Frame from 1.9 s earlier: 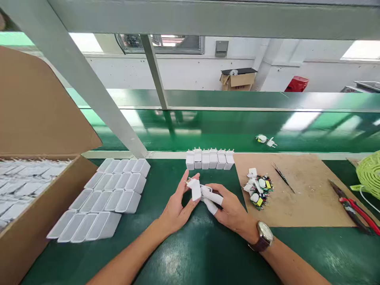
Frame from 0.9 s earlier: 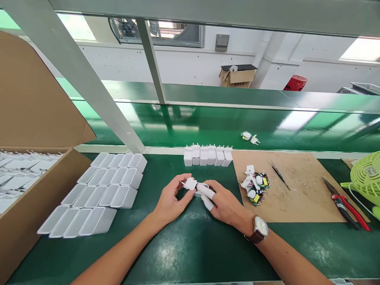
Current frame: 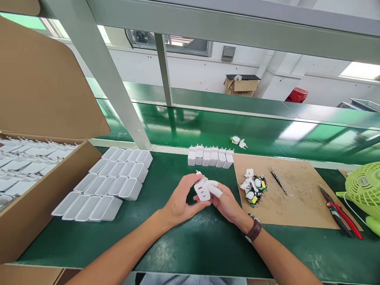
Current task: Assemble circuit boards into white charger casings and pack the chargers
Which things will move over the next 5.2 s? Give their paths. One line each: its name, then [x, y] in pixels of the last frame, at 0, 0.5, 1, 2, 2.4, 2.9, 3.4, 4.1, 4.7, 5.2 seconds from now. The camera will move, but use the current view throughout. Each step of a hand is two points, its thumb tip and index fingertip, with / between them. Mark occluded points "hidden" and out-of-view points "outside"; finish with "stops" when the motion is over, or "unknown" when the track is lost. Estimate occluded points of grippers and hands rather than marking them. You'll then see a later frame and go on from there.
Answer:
white charger with plug cap: [202, 189] [201, 190] [203, 184] [202, 191] [175, 161] [184, 157] stops
circuit board with white plug cap: [238, 142] [238, 142] [238, 142] [238, 142] [238, 142] [238, 142] [209, 116] [205, 223] [203, 219] [213, 209]
white charger casing: [130, 188] [130, 188] [130, 188] [130, 188] [130, 188] [130, 188] [130, 188] [130, 188] [130, 188] [142, 190]
left hand: [206, 202]/[201, 177] [205, 203]/[200, 177] [191, 188]/[198, 177] [202, 203]/[201, 197] [181, 164]/[174, 160] [196, 131]/[190, 137] [191, 109]/[184, 114] [203, 203]/[210, 186] [131, 195]/[128, 198] [144, 193]/[135, 199]
right hand: [208, 186]/[199, 183] [207, 187]/[198, 185] [202, 200]/[211, 171] [198, 205]/[201, 175] [200, 202]/[199, 180] [200, 204]/[194, 191] [203, 205]/[198, 195] [214, 184]/[210, 175] [209, 215]/[195, 204] [211, 211]/[198, 193]

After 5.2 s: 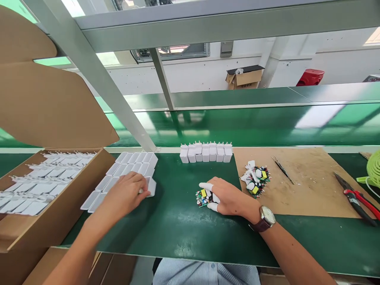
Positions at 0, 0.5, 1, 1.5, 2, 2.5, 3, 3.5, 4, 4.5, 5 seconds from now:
circuit board with white plug cap: [204, 198] [206, 181] [202, 184] [202, 181] [201, 175] [196, 179] [197, 179] [197, 178] [197, 178] [196, 180] [191, 182]
white charger casing: [149, 187] hidden hidden hidden [188, 178] [192, 181] [193, 182] [193, 182] [194, 183] [196, 184] [197, 186]
left hand: [150, 189]/[143, 194] [204, 194]/[205, 171] [201, 196]/[203, 176] [201, 194]/[201, 175] [193, 187]/[186, 162] [195, 186]/[193, 164] [195, 186]/[195, 165] [195, 186]/[195, 165] [199, 189]/[198, 166] [199, 190]/[200, 170] [199, 187]/[197, 167]
right hand: [212, 203]/[198, 187] [210, 190]/[205, 168] [208, 190]/[207, 173] [212, 185]/[208, 171] [212, 185]/[210, 166] [210, 189]/[204, 172] [210, 190]/[203, 172] [210, 189]/[204, 171] [209, 190]/[203, 171] [206, 193]/[200, 174] [207, 191]/[196, 182]

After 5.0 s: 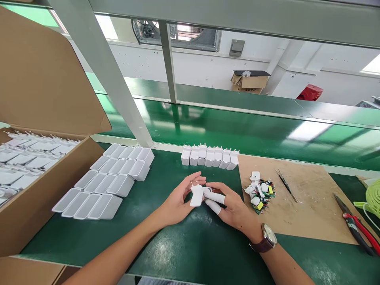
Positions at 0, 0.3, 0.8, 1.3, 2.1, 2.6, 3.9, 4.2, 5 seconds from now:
circuit board with white plug cap: [199, 194] [199, 192] [202, 188] [197, 192] [197, 192] [198, 191] [207, 180] [207, 187] hidden
white charger casing: [200, 196] [202, 194] [205, 190] [201, 193] [202, 192] [201, 192] [202, 191] [207, 191] [204, 195]
left hand: [202, 198]/[201, 173] [202, 200]/[195, 168] [203, 203]/[191, 166] [198, 195]/[193, 169] [198, 195]/[195, 170] [199, 197]/[194, 170] [211, 211]/[202, 176] [200, 192]/[201, 186] [205, 205]/[207, 199]
right hand: [210, 203]/[201, 192] [210, 203]/[200, 193] [212, 196]/[204, 190] [211, 199]/[203, 190] [209, 200]/[204, 187] [209, 198]/[201, 188] [211, 192]/[210, 186] [206, 200]/[213, 178] [202, 207]/[208, 174]

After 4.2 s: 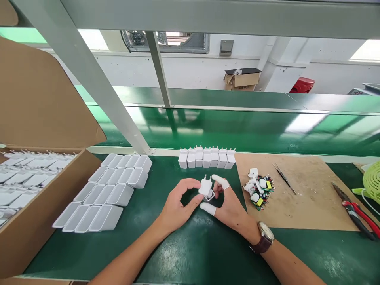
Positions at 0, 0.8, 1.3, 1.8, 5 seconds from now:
white charger casing: [207, 192] [204, 197] [198, 201] [165, 162] hidden
left hand: [199, 195]/[200, 188] [205, 207]/[206, 201] [205, 216]/[198, 203] [169, 166]/[162, 159] unknown
right hand: [206, 202]/[211, 179] [203, 209]/[207, 176] [207, 209]/[207, 187] [205, 208]/[201, 186] [205, 210]/[201, 197]

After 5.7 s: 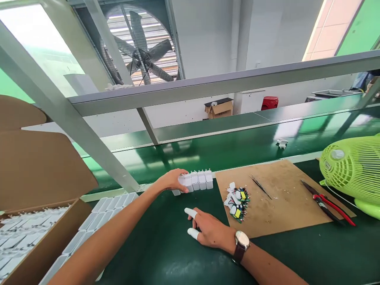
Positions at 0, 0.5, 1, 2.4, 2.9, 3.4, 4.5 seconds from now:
bunch of three white chargers: [182, 183] [180, 212] [179, 219] outside outside hidden hidden
bunch of three white chargers: [202, 180] [202, 180] [202, 180] [202, 180] [202, 180] [202, 180] [188, 192]
left hand: [187, 192]/[188, 173] [177, 224]/[187, 204] [183, 236]/[171, 188] outside outside [90, 199]/[88, 180] [185, 202]/[191, 190]
right hand: [192, 233]/[186, 221] [199, 213]/[195, 206] [197, 227]/[187, 203] unknown

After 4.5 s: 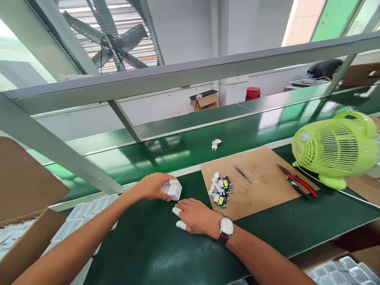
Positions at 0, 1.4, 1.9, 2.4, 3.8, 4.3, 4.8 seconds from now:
bunch of three white chargers: [172, 188] hidden hidden [155, 221] outside outside outside
circuit board with white plug cap: [216, 144] [216, 144] [186, 149] hidden hidden hidden [213, 181]

